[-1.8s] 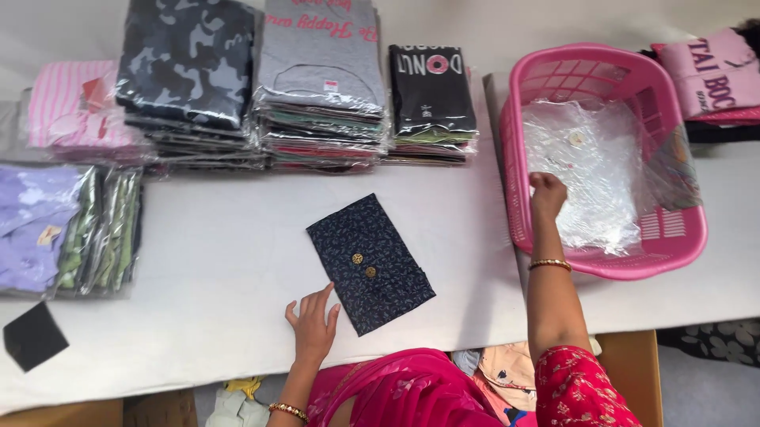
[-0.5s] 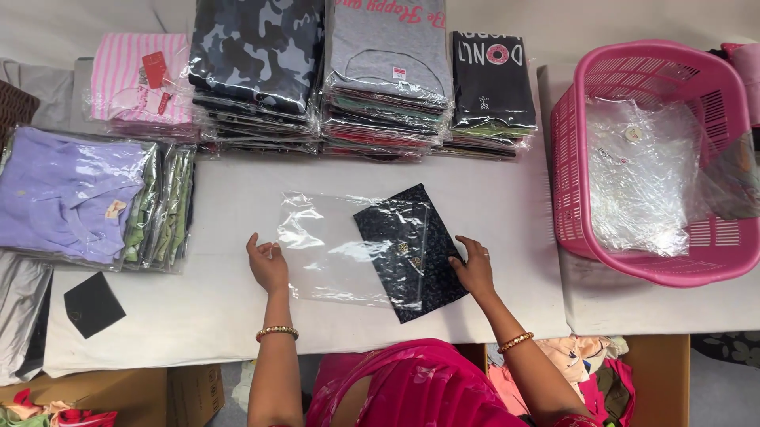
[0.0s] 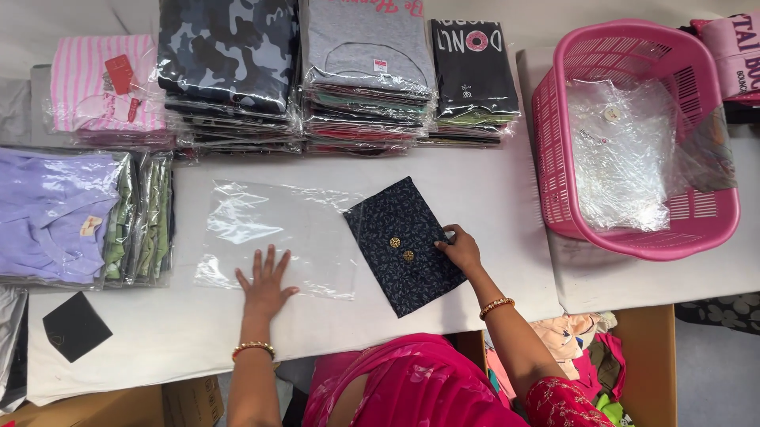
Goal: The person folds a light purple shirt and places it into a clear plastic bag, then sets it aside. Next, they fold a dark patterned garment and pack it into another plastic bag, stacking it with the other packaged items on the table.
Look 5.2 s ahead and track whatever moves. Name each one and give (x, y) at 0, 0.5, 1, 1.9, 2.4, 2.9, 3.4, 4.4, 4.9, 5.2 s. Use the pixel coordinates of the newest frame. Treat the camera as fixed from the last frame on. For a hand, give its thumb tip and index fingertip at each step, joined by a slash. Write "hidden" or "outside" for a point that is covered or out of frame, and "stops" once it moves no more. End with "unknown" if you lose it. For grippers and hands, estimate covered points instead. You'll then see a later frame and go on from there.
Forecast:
dark navy patterned garment with gold buttons: (405, 247) (404, 248) (404, 244) (409, 250) (379, 250) (368, 273) (366, 255) (340, 237) (339, 234) (333, 252)
clear plastic bag: (280, 240) (264, 234) (264, 234) (259, 231) (266, 224) (273, 229) (284, 230) (330, 234) (334, 230) (326, 245)
left hand: (298, 289)/(287, 251) (389, 290)/(364, 274) (396, 268)/(371, 253) (316, 273)/(310, 246) (314, 272)/(321, 253) (312, 278)/(317, 237) (312, 273)/(329, 240) (345, 300)/(337, 276) (359, 299)/(362, 303) (355, 325)/(358, 330)
right hand: (437, 245)/(446, 230) (431, 236)/(434, 229) (425, 243)/(417, 229) (422, 264)/(422, 241) (399, 269)/(395, 248) (399, 281)/(374, 261) (385, 266)/(377, 240) (363, 307)/(353, 268) (365, 287)/(345, 269) (368, 301)/(356, 289)

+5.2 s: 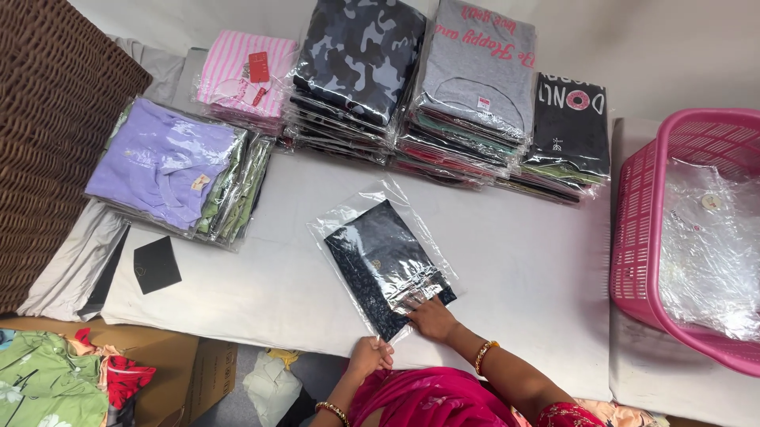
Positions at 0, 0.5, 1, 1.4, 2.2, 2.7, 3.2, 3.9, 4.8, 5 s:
dark navy patterned garment with gold buttons: (388, 268) (380, 251) (375, 253) (375, 249) (375, 246) (376, 244) (377, 240) (383, 257) (386, 267) (389, 265)
clear plastic bag: (384, 260) (380, 257) (378, 259) (376, 257) (375, 251) (376, 249) (377, 242) (382, 256) (383, 266) (387, 264)
left hand: (389, 347)/(391, 352) (387, 350)/(390, 352) (382, 350)/(385, 354) (370, 360)/(365, 364) (353, 321)/(353, 322) (357, 315)/(360, 317) (351, 308)/(354, 311) (359, 321)/(348, 315) (349, 324)/(333, 316) (357, 317)/(343, 318)
right hand: (410, 325)/(400, 310) (402, 304)/(378, 288) (400, 302)/(375, 294) (414, 320)/(403, 300) (443, 276)/(446, 283) (440, 275)/(444, 284) (447, 272)/(448, 281) (439, 291)/(446, 283) (452, 302)/(451, 296) (444, 298)/(447, 302)

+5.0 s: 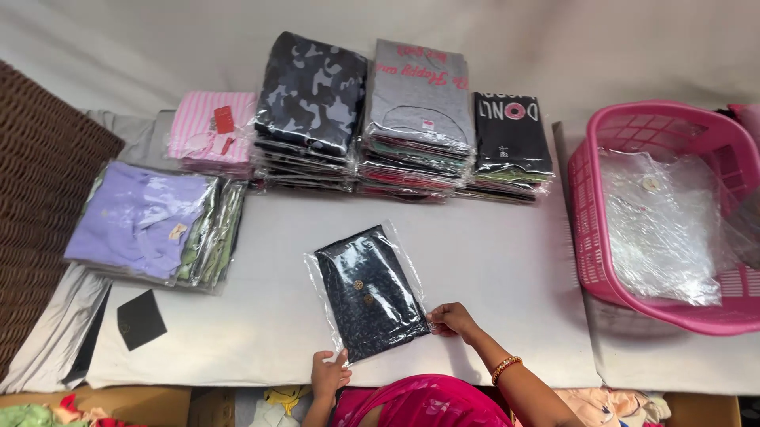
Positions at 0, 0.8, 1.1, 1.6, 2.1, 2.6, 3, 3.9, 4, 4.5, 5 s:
dark navy patterned garment with gold buttons: (370, 293) (361, 286) (364, 289) (345, 298) (183, 106) (245, 133) (244, 131) (234, 131) (232, 130) (234, 125) (225, 123)
clear plastic bag: (368, 292) (360, 285) (364, 289) (346, 299) (187, 104) (245, 132) (245, 131) (234, 131) (232, 130) (234, 125) (225, 123)
left hand: (346, 350)/(333, 354) (344, 350)/(326, 354) (349, 344)/(331, 348) (310, 350)/(310, 337) (157, 198)/(138, 173) (217, 165)/(206, 149) (206, 168)/(195, 147) (242, 178)/(260, 151) (248, 181)/(260, 150) (246, 168)/(257, 144) (235, 152)/(242, 134)
right hand: (427, 316)/(431, 319) (415, 306)/(420, 308) (409, 316)/(412, 314) (383, 312)/(381, 298) (260, 167)/(259, 161) (262, 155)/(263, 131) (262, 178)/(276, 162) (256, 208)/(270, 195) (261, 226)/(272, 211) (320, 280)/(322, 261) (339, 278)/(340, 265)

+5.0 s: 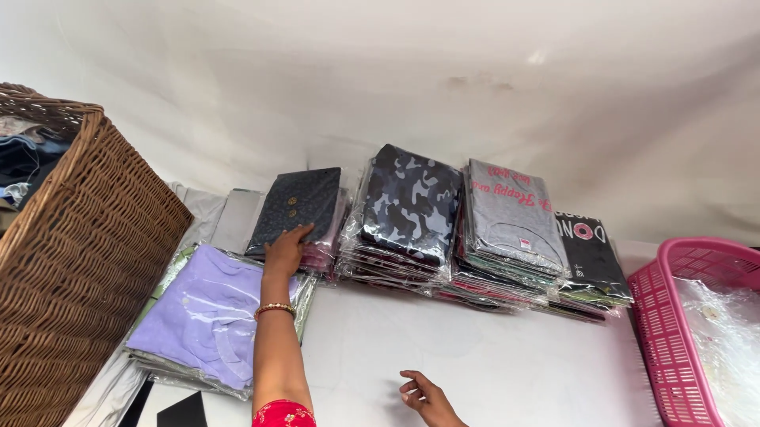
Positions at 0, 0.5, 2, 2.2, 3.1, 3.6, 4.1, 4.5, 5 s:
dark navy patterned garment with gold buttons: (296, 211) (254, 250) (419, 421) (417, 426) (425, 422) (422, 417) (413, 425) outside outside
clear plastic bag: (296, 211) (249, 250) (420, 416) (419, 420) (427, 417) (424, 411) (414, 418) outside outside
left hand: (302, 242)/(311, 223) (190, 281)/(208, 264) (404, 371)/(396, 351) (421, 353)/(410, 337) (414, 341)/(412, 346) (392, 360)/(392, 347) outside outside/(343, 426) outside
right hand: (404, 396)/(402, 377) (423, 409)/(417, 397) (488, 412)/(501, 391) (491, 412)/(507, 383) (482, 413)/(481, 399) (504, 394)/(501, 387) (491, 404)/(485, 392) (477, 406)/(473, 394) (456, 389)/(451, 374)

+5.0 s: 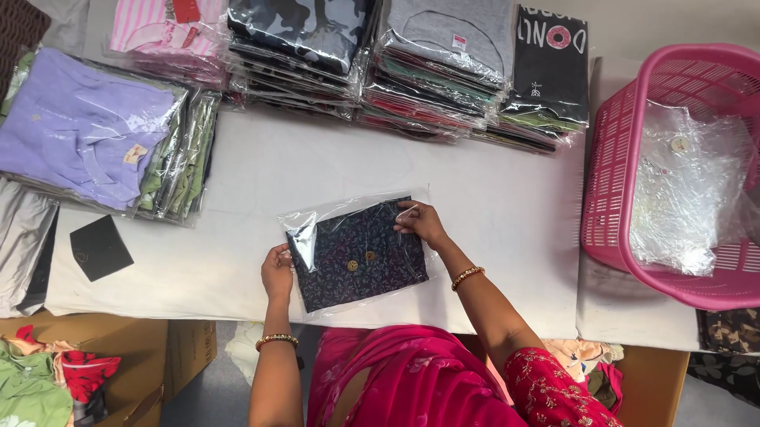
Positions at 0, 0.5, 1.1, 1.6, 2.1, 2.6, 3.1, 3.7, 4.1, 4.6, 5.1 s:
dark navy patterned garment with gold buttons: (357, 254) (362, 253) (374, 247) (390, 238) (391, 236) (453, 246) (453, 245) (460, 243) (455, 243) stops
clear plastic bag: (357, 253) (360, 254) (361, 252) (317, 239) (320, 239) (324, 235) stops
left hand: (288, 254)/(290, 246) (292, 249)/(293, 254) (290, 241)/(289, 248) (242, 227)/(236, 231) (348, 257)/(324, 230) (342, 260)/(321, 230) (467, 298)/(485, 280) (457, 259)/(454, 255) (443, 240)/(441, 245) (441, 241)/(439, 246) (447, 244)/(446, 249)
right hand: (400, 216)/(398, 203) (394, 218)/(402, 223) (418, 223)/(423, 227) (450, 227)/(449, 228) (432, 231)/(460, 214) (502, 257)/(524, 249) (499, 237)/(508, 225) (517, 224)/(521, 214) (507, 266)/(490, 249) (496, 257)/(490, 256) (477, 254)/(468, 244)

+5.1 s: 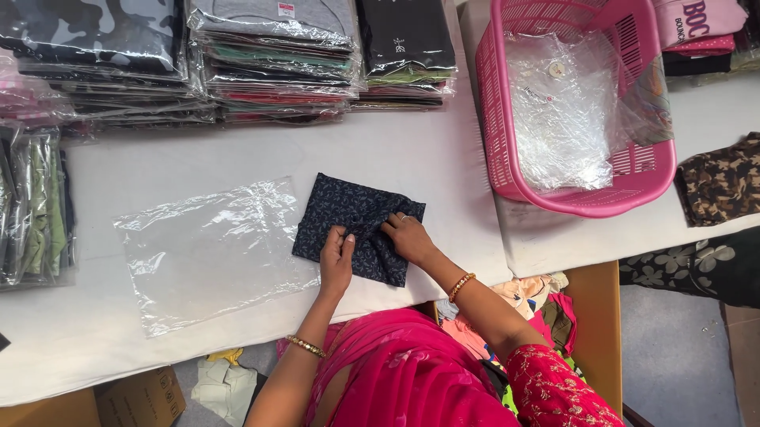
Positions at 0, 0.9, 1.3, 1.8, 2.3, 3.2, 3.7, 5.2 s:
dark navy patterned garment with gold buttons: (359, 228) (360, 227) (360, 231) (358, 230) (362, 231) (364, 228) (366, 230) (343, 229)
left hand: (352, 234)/(352, 239) (359, 240)/(359, 239) (358, 237)/(358, 237) (360, 239)/(360, 239) (384, 261)/(383, 255) (397, 280)/(398, 275) (381, 284)/(402, 266) (287, 254)/(269, 232)
right hand: (393, 236)/(382, 229) (378, 256)/(365, 252) (411, 214)/(402, 211) (400, 209)/(404, 202) (408, 191)/(412, 184) (414, 208)/(420, 202) (400, 219)/(402, 197) (387, 253)/(371, 233)

